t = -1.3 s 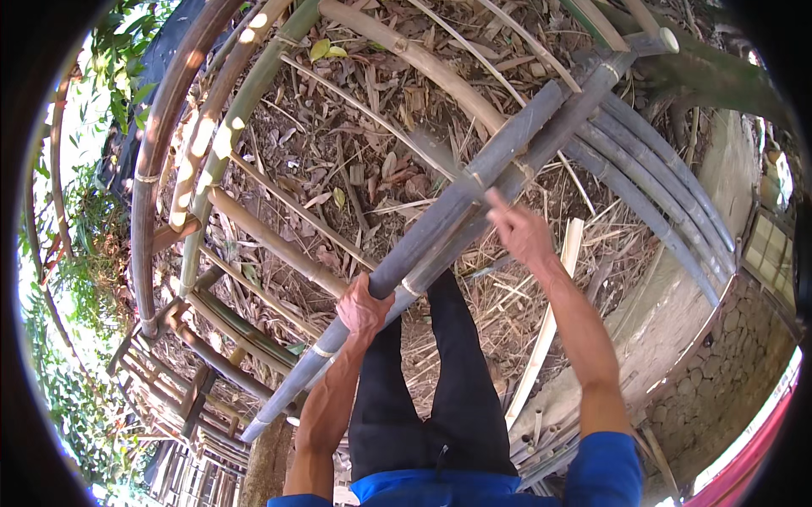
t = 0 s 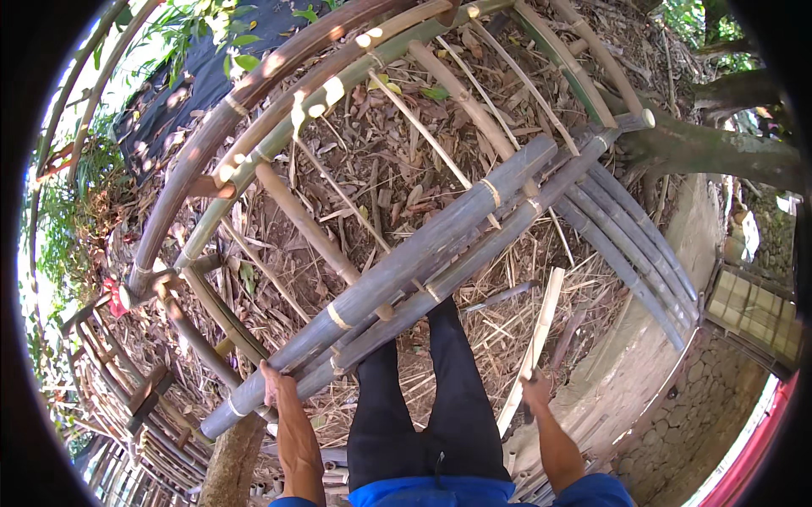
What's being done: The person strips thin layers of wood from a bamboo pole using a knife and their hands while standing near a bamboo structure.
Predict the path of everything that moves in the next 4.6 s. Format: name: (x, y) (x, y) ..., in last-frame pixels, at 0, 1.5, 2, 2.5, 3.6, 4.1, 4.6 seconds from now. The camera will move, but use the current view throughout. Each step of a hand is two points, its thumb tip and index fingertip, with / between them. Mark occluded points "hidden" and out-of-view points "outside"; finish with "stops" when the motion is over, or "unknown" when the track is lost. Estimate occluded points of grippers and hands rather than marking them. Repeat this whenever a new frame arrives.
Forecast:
dark half-split bamboo pole: (387, 279) hidden hidden hidden outside outside outside
machete with black handle: (533, 361) (469, 457) (468, 458) (493, 475) outside outside outside
right hand: (523, 376)/(535, 364) (453, 461)/(451, 460) (450, 462)/(452, 460) (480, 482)/(490, 473) outside outside outside

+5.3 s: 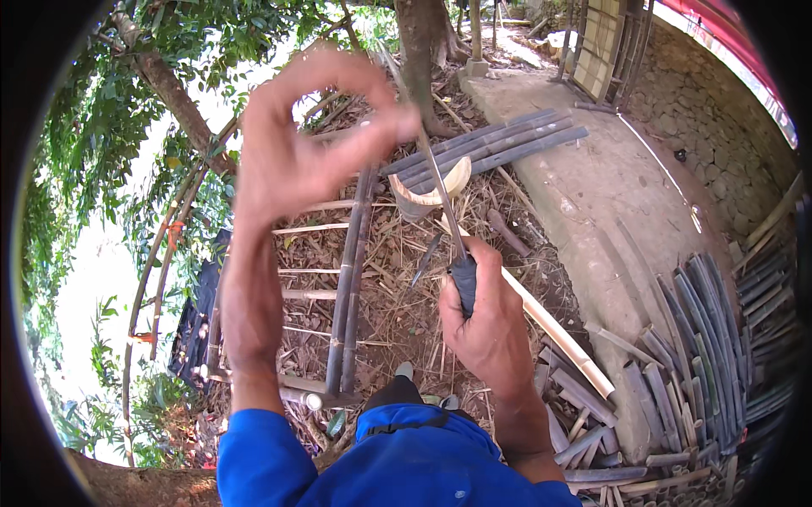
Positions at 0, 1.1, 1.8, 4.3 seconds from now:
dark half-split bamboo pole: (421, 198) (416, 99) (411, 102) (355, 95)
machete with black handle: (438, 184) (455, 67) (449, 108) (443, 256)
left hand: (406, 125)/(397, 102) (410, 23)/(400, 38) outside (230, 160)/(222, 144)
right hand: (450, 284)/(468, 239) (471, 114)/(486, 97) (462, 156)/(477, 141) (441, 262)/(449, 263)

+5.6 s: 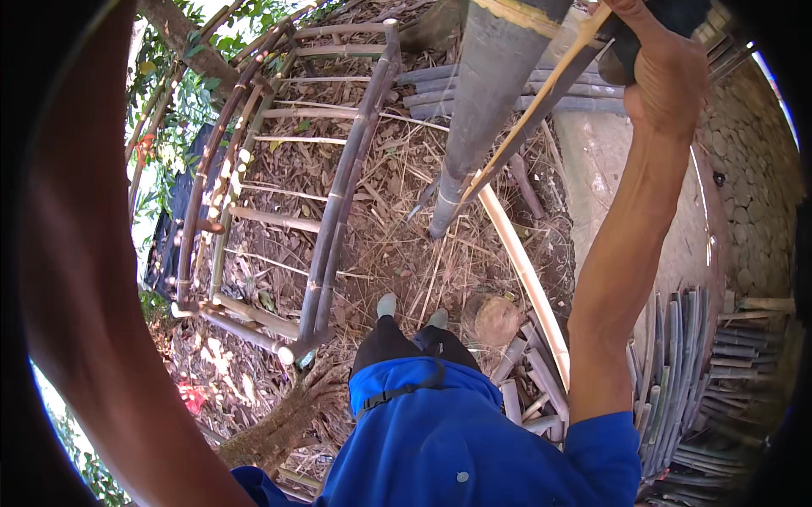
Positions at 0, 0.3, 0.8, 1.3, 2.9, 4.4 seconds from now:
dark half-split bamboo pole: hidden hidden hidden (152, 319) (276, 292) hidden
machete with black handle: (622, 57) (624, 66) (745, 258) hidden (430, 306) (519, 290)
long thin bamboo strip: (546, 95) (540, 105) (644, 235) (640, 118) (287, 160) (287, 160)
right hand: outside outside (752, 224)/(752, 225) unknown

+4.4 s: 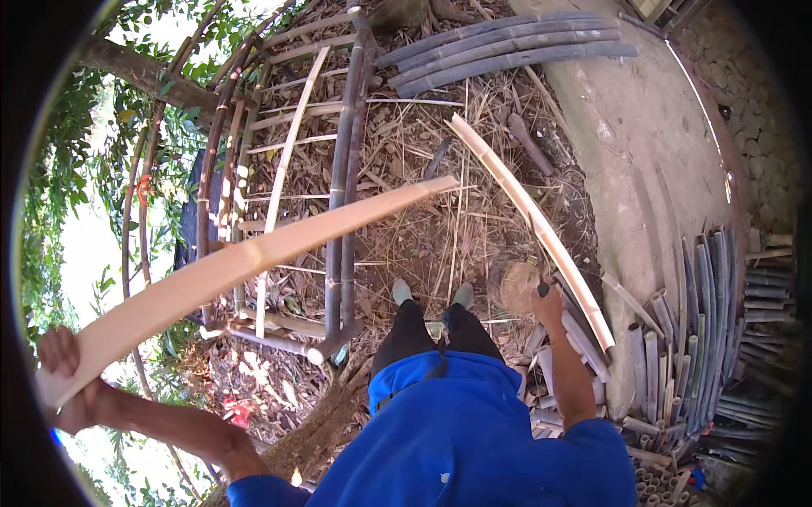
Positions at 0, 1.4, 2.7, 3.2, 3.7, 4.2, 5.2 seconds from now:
dark half-split bamboo pole: hidden (198, 304) (239, 296) (194, 294) (252, 114) (343, 232) (358, 245)
machete with black handle: (537, 253) (451, 205) (315, 250) (410, 170) (563, 147) (508, 203) (397, 267)
right hand: (532, 291)/(543, 287) (466, 268)/(482, 251) (361, 270)/(364, 242) (431, 230)/(447, 214) (518, 262)/(552, 209) (440, 402)/(510, 369) (413, 410)/(458, 384)

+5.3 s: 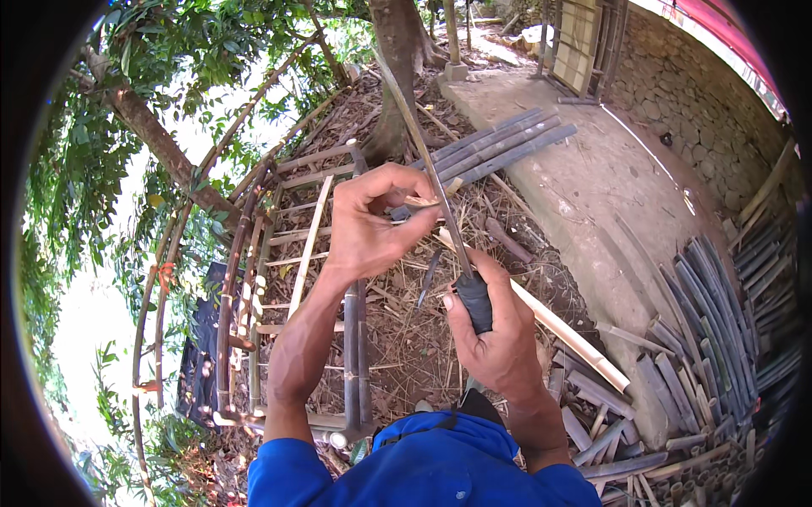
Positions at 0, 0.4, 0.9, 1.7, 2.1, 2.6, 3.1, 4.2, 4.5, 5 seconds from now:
dark half-split bamboo pole: (416, 205) (427, 201) (450, 184) (441, 157) (433, 165) (363, 209) hidden (370, 259) (371, 264) (370, 268)
machete with black handle: (436, 188) (447, 181) (470, 160) (491, 122) (505, 124) (430, 202) (401, 223) (430, 292) (408, 258) (448, 360)
long thin bamboo strip: hidden hidden hidden hidden (461, 138) (383, 171) hidden (372, 246) (371, 252) (386, 260)
left hand: (429, 211)/(427, 196) (440, 210)/(440, 190) outside outside/(508, 10) (526, 17)/(516, 27) (405, 26)/(388, 25) unknown
right hand: (451, 301)/(469, 250) (461, 291)/(479, 249) (483, 258)/(503, 233) (488, 190)/(504, 165) (510, 173)/(523, 151) (441, 251)/(450, 236) (415, 292)/(428, 262) (441, 325)/(440, 293) (427, 305)/(429, 286) (452, 379)/(455, 375)

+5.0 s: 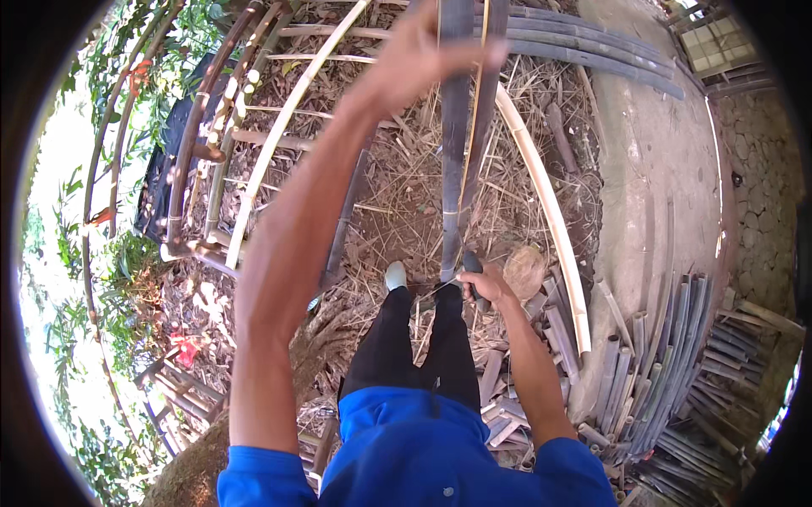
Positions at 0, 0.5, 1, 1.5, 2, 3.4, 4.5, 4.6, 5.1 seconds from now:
dark half-split bamboo pole: (454, 101) (440, 160) (452, 160) (449, 119) (426, 101) hidden hidden hidden hidden
machete with black handle: (466, 251) (455, 220) (467, 208) (452, 275) (458, 278) (522, 298) hidden hidden hidden
long thin bamboo strip: (483, 101) (481, 149) (484, 154) (476, 135) (462, 107) (616, 497) stops
left hand: (515, 68)/(490, 49) (488, 136)/(473, 132) (506, 124)/(493, 120) (488, 124)/(480, 127) (473, 123)/(458, 122) unknown
right hand: (461, 277)/(465, 273) (453, 266)/(448, 255) (452, 264)/(458, 259) (443, 293)/(447, 297) (458, 298)/(464, 300) (501, 328)/(501, 338) (706, 432)/(775, 372) (704, 438)/(776, 378) (677, 442)/(765, 375)

